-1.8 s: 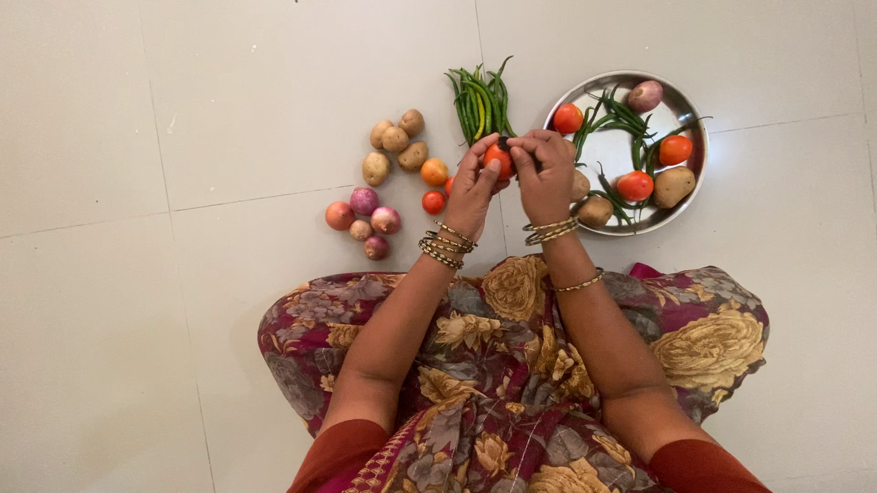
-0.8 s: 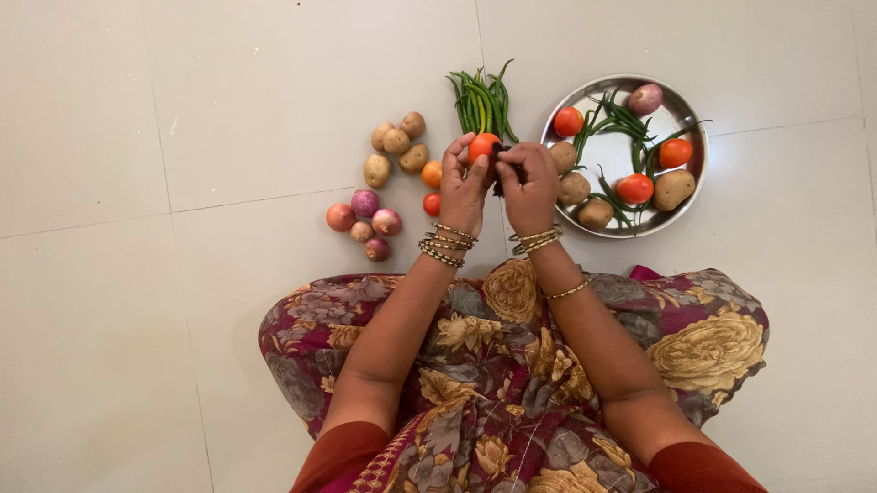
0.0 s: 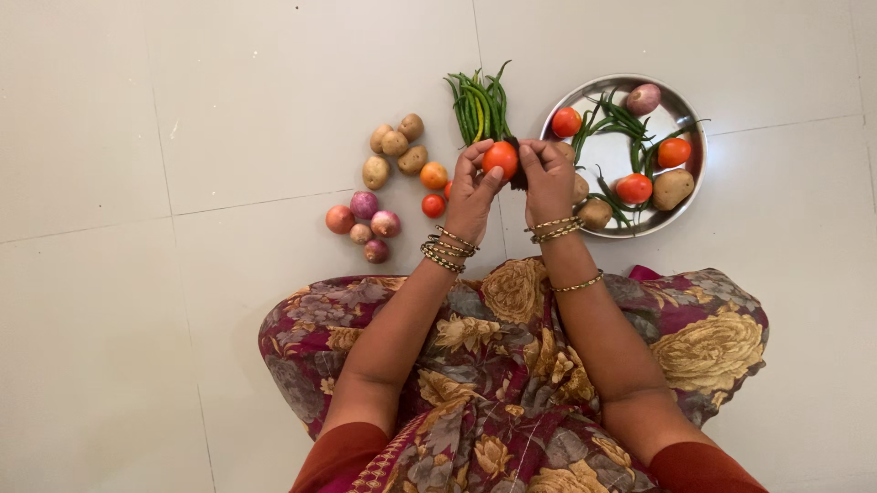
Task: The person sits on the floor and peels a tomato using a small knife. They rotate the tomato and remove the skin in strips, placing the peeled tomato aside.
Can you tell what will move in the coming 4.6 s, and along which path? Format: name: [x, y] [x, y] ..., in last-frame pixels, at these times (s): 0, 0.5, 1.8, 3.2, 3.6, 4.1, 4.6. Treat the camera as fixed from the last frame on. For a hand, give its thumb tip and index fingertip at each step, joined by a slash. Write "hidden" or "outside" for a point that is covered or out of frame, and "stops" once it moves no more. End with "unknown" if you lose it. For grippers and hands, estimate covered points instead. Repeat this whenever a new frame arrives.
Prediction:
red tomato: [500, 160] [496, 155] [512, 174] [505, 166] [488, 157] [486, 158] [514, 169]
small black cloth: [518, 167] [509, 175] [511, 153] [514, 150] [509, 159] [498, 164] [524, 150]
left hand: [498, 169]/[490, 145] [493, 163]/[483, 141] [514, 184]/[494, 151] [501, 167]/[493, 144] [481, 156]/[480, 139] [485, 160]/[485, 141] [517, 178]/[509, 146]
right hand: [526, 145]/[519, 144] [523, 152]/[515, 151] [529, 143]/[510, 140] [535, 144]/[515, 143] [513, 155]/[514, 148] [503, 165]/[503, 154] [535, 150]/[534, 141]

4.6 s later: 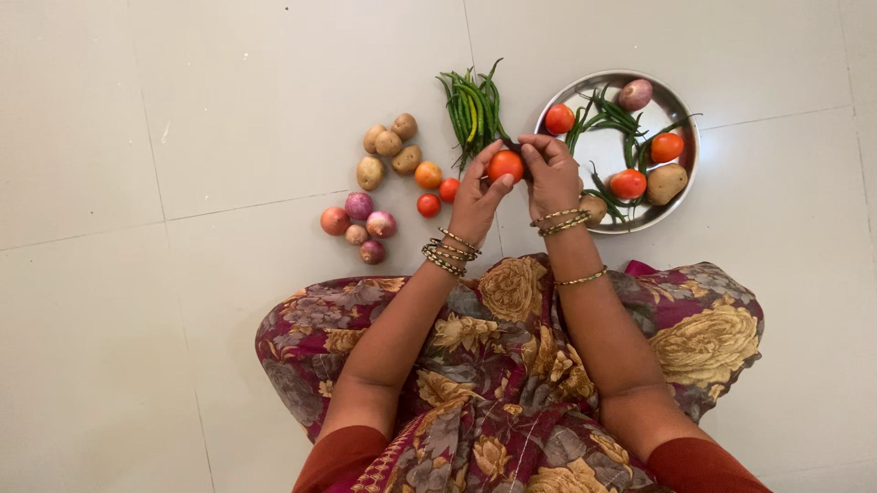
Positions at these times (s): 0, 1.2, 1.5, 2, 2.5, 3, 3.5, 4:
red tomato: [506, 167] [498, 163] [477, 152] [480, 163] [502, 166] [471, 147] [499, 162] [477, 150]
small black cloth: [515, 148] [511, 148] [485, 160] [487, 152] [510, 148] [486, 168] [517, 155] [478, 159]
left hand: [509, 177]/[500, 144] [489, 163]/[485, 145] [468, 155]/[469, 139] [485, 164]/[483, 146] [502, 173]/[493, 148] [463, 154]/[460, 133] [492, 165]/[492, 141] [466, 150]/[465, 135]
right hand: [527, 148]/[525, 139] [522, 150]/[520, 137] [491, 171]/[493, 161] [499, 162]/[499, 155] [528, 145]/[517, 144] [490, 173]/[496, 167] [522, 151]/[522, 141] [486, 172]/[487, 163]

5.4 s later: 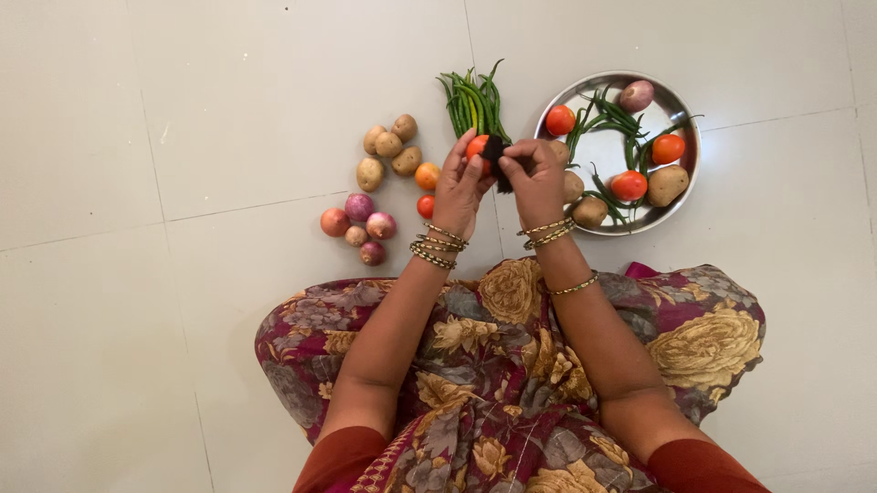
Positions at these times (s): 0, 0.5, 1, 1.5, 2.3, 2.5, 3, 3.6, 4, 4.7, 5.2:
red tomato: [481, 153] [506, 165] [496, 160] [482, 150] [497, 157] [478, 149] [502, 159] [477, 146] [482, 148] [511, 166] [483, 150]
small black cloth: [497, 159] [518, 149] [515, 160] [479, 159] [515, 158] [501, 167] [522, 164] [489, 155] [491, 151] [530, 173] [497, 178]
left hand: [475, 157]/[473, 130] [496, 167]/[497, 135] [489, 163]/[483, 139] [470, 152]/[476, 132] [492, 164]/[489, 137] [470, 154]/[468, 131] [496, 163]/[495, 135] [470, 149]/[466, 131] [477, 152]/[476, 129] [514, 180]/[505, 147] [483, 158]/[468, 135]
right hand: [502, 161]/[509, 153] [522, 156]/[522, 144] [521, 151]/[519, 142] [484, 171]/[483, 163] [522, 149]/[523, 139] [500, 164]/[507, 153] [521, 151]/[520, 139] [491, 171]/[492, 162] [492, 164]/[494, 160] [533, 141]/[524, 142] [505, 158]/[506, 154]

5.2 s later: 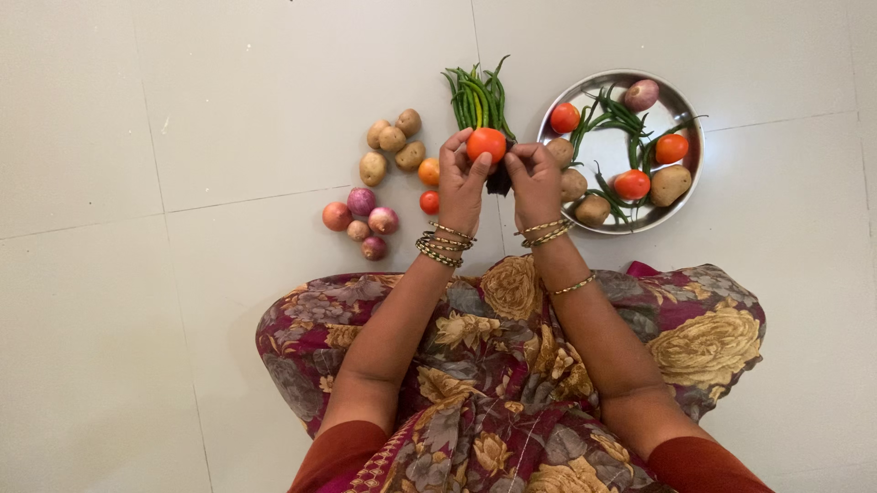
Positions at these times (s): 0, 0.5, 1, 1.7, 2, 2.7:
red tomato: [486, 147] [486, 148] [504, 170] [475, 147] [473, 146] [515, 172]
small black cloth: [500, 175] [491, 152] [505, 151] [492, 160] [483, 166] [519, 152]
left hand: [486, 154]/[471, 131] [482, 157]/[477, 134] [507, 174]/[504, 150] [470, 154]/[466, 132] [457, 151]/[461, 133] [511, 176]/[507, 142]
right hand: [508, 155]/[510, 151] [490, 166]/[490, 162] [516, 145]/[513, 136] [502, 161]/[499, 140] [491, 168]/[497, 157] [535, 143]/[528, 138]

